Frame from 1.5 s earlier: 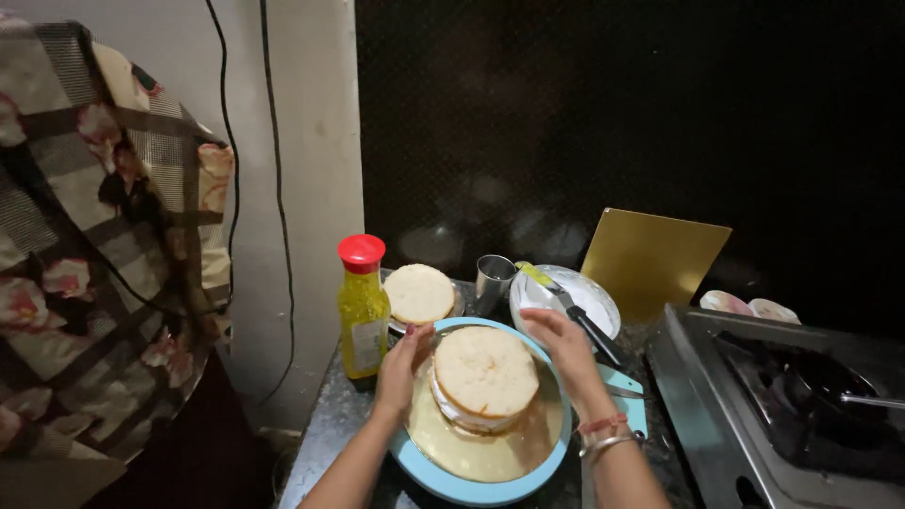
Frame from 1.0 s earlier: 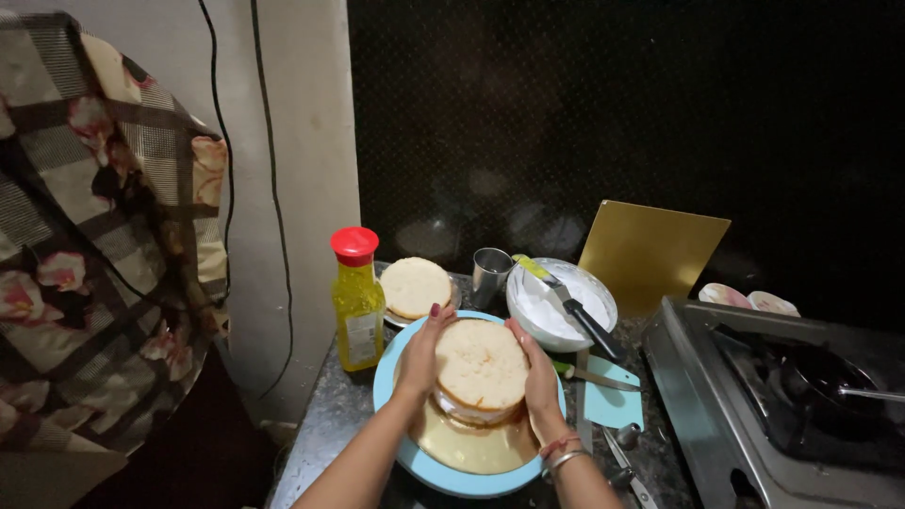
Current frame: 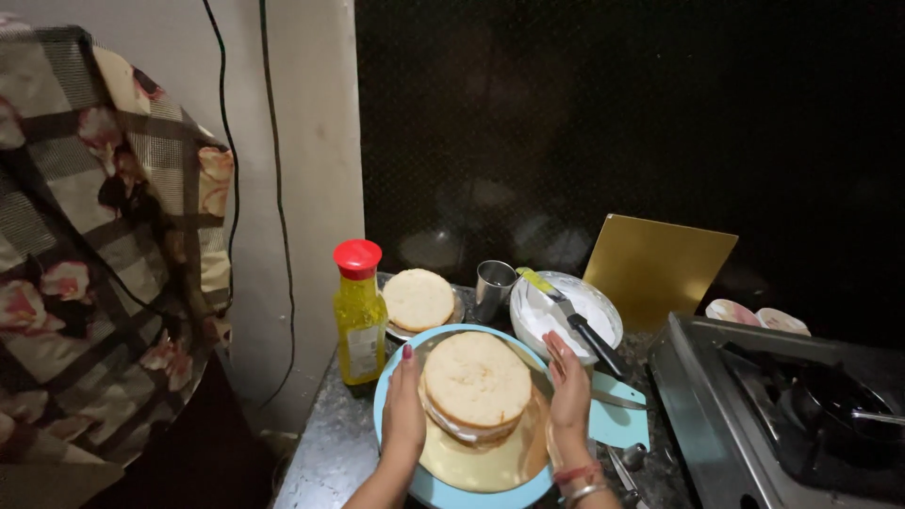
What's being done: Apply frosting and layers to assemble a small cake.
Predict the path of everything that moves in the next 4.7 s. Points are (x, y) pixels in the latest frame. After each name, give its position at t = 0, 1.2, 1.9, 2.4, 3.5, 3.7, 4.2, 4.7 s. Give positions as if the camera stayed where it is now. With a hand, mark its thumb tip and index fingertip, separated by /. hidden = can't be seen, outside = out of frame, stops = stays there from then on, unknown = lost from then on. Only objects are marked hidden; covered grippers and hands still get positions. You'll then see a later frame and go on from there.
left hand: (407, 352)/(412, 354) (402, 344)/(411, 343) (419, 358)/(416, 350) (402, 354)/(408, 352) (464, 301)/(489, 316) (469, 307)/(490, 317) (442, 308)/(463, 303) (419, 312)/(441, 300)
right hand: (570, 351)/(552, 333) (561, 352)/(539, 344) (592, 364)/(573, 351) (600, 361)/(573, 349) (541, 337)/(505, 332) (543, 340)/(504, 333) (566, 341)/(533, 330) (565, 342)/(535, 332)

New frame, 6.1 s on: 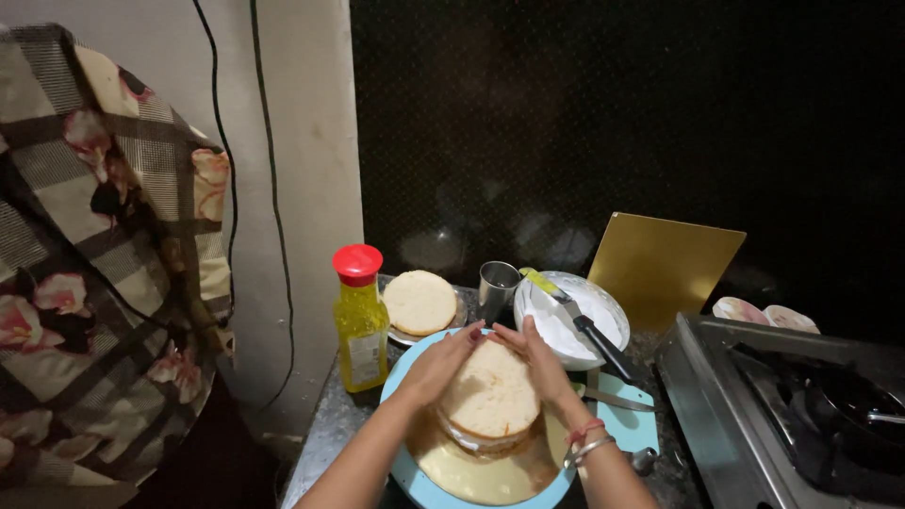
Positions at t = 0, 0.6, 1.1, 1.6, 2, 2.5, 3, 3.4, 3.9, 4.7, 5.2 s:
small steel cup: (496, 290) (496, 290) (487, 287) (474, 279) (473, 270) (462, 339) (444, 365) (441, 380) (445, 383) (412, 362) (413, 356)
steel spoon: hidden hidden hidden (497, 261) (496, 252) (483, 329) (492, 351) (484, 366) (497, 358) (448, 353) (447, 349)
left hand: (469, 339)/(478, 322) (470, 295)/(466, 292) (499, 305)/(466, 261) (488, 284)/(457, 260) (487, 286)/(460, 248) (481, 370)/(448, 307) (460, 398)/(425, 327) (456, 413)/(421, 339) (461, 421)/(427, 343) (433, 391)/(399, 321) (431, 386)/(399, 323)
right hand: (531, 320)/(495, 328) (489, 339)/(492, 330) (503, 345)/(504, 331) (510, 334)/(510, 313) (516, 313)/(521, 293) (474, 328)/(474, 326) (503, 339)/(494, 344) (476, 361)/(469, 367) (480, 363)/(502, 360) (581, 352)/(589, 351) (545, 350)/(557, 335)

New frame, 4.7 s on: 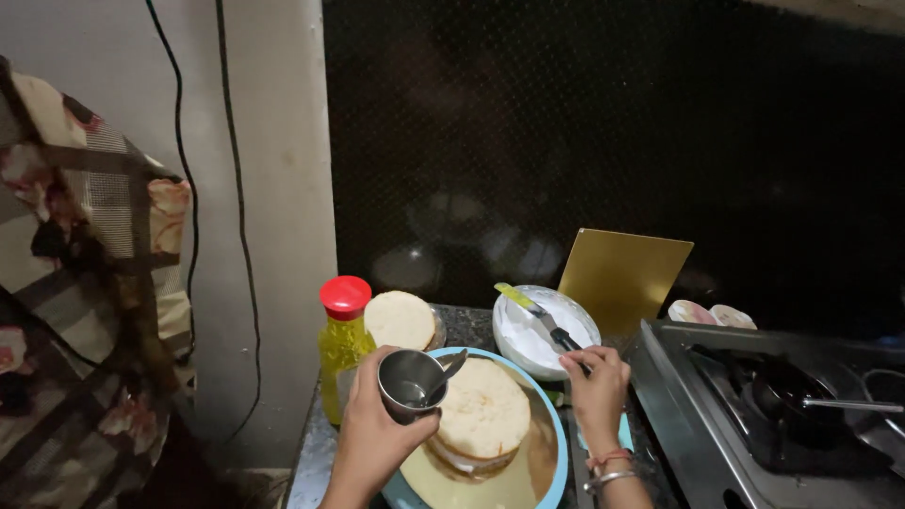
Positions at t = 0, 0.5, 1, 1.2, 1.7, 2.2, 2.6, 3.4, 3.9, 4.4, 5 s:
small steel cup: (412, 386) (410, 380) (428, 379) (426, 388) (427, 404) (433, 409) (433, 421) (430, 430) (422, 417) stops
steel spoon: (445, 373) (443, 369) (460, 373) (451, 374) (449, 403) (463, 403) (476, 397) (470, 399) stops
left hand: (434, 413)/(394, 345) (430, 408)/(393, 347) (444, 409)/(408, 344) (442, 419)/(407, 348) (448, 440)/(413, 360) (453, 450)/(421, 371) (455, 461)/(424, 376) (442, 477)/(428, 381) (438, 460)/(416, 373) (430, 450)/(393, 371) (432, 453)/(398, 375)
right hand: (562, 359)/(569, 358) (529, 360)/(538, 344) (472, 367)/(462, 353) (445, 375)/(437, 372) (457, 406)/(449, 402) (468, 405)/(463, 405) (496, 390)/(486, 390) (503, 398)/(488, 395) (492, 387)/(480, 392) (521, 368)/(505, 377) (514, 359)/(500, 371)

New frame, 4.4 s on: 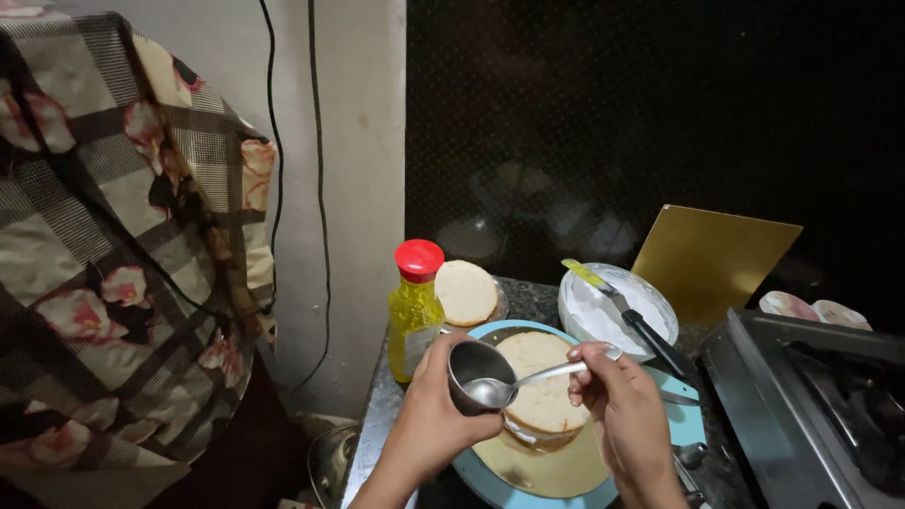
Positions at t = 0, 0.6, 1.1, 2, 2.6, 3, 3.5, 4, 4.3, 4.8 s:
small steel cup: (481, 378) (483, 383) (479, 387) (458, 387) (476, 401) (496, 400) (504, 334) (492, 344) (466, 375) (435, 407)
steel spoon: (537, 376) (536, 372) (532, 373) (491, 366) (496, 387) (520, 382) (526, 314) (512, 327) (495, 349) (471, 373)
left hand: (497, 420)/(463, 338) (498, 422)/(467, 342) (492, 428)/(462, 348) (474, 424)/(443, 350) (489, 444)/(463, 359) (516, 443)/(482, 366) (518, 373)/(495, 303) (504, 388)/(479, 309) (476, 415)/(456, 335) (451, 444)/(430, 369)
right hand: (595, 351)/(576, 358) (590, 341)/(573, 351) (577, 347)/(554, 359) (507, 355)/(497, 363) (500, 392)/(493, 394) (526, 383)/(516, 381) (540, 308)/(532, 307) (515, 327)/(507, 327) (501, 353)/(493, 352) (481, 373)/(471, 371)

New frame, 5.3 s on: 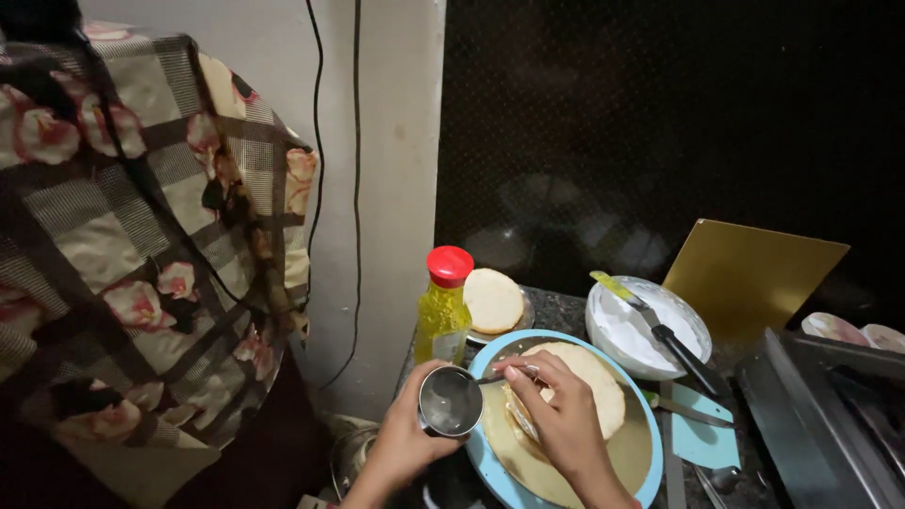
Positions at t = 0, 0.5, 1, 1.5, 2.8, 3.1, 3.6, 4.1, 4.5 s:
small steel cup: (450, 402) (450, 403) (449, 403) (456, 391) (512, 334) (513, 335) (505, 348) (507, 360) (508, 365)
steel spoon: (488, 380) (482, 389) (488, 384) (506, 374) (599, 277) (609, 280) (592, 292) (555, 348) (530, 362)
left hand: (459, 437)/(442, 365) (460, 436)/(442, 365) (459, 439)/(444, 367) (469, 425)/(452, 355) (529, 371)/(501, 305) (530, 372)/(499, 305) (523, 386)/(496, 318) (518, 397)/(498, 328) (519, 407)/(500, 332)
right hand: (512, 375)/(499, 370) (505, 379)/(499, 379) (526, 375)/(513, 376) (553, 368)/(537, 367) (603, 281)/(599, 279) (623, 278)/(619, 278) (645, 301)/(636, 301) (595, 332)/(578, 334) (537, 361)/(528, 364)

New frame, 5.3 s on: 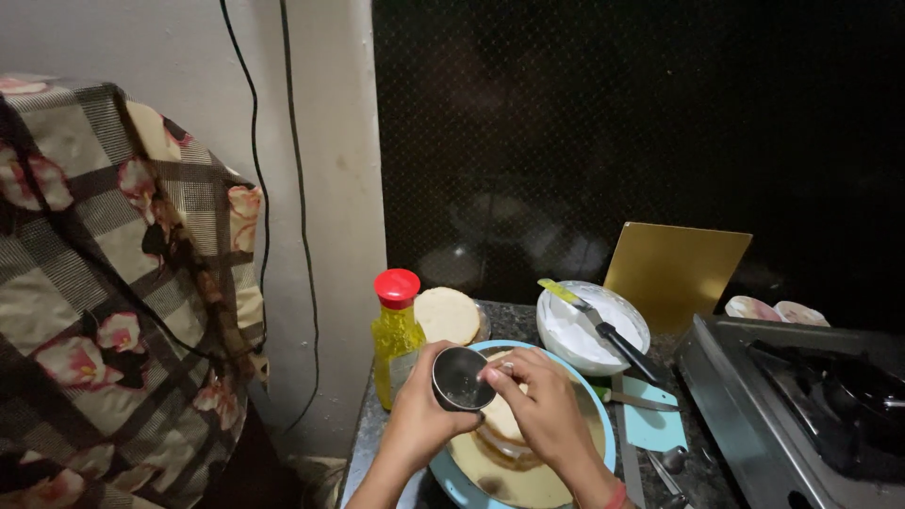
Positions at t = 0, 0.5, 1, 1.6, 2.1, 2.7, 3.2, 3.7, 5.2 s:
steel spoon: (486, 369) (494, 374) (496, 378) (522, 368) (557, 375) (533, 365) (544, 351) (492, 381) (556, 352)
left hand: (476, 418)/(450, 349) (481, 419)/(456, 350) (480, 420)/(454, 350) (480, 421)/(453, 351) (468, 418)/(444, 359) (467, 417)/(442, 363) (467, 420)/(440, 359) (469, 424)/(442, 360) (473, 431)/(446, 367)
right hand: (489, 374)/(486, 379) (499, 373)/(493, 378) (513, 369)/(508, 368) (582, 355)/(569, 354) (600, 365)/(589, 365) (571, 355)/(560, 357) (585, 348)/(574, 345) (520, 361)/(508, 368) (601, 344)/(589, 348)

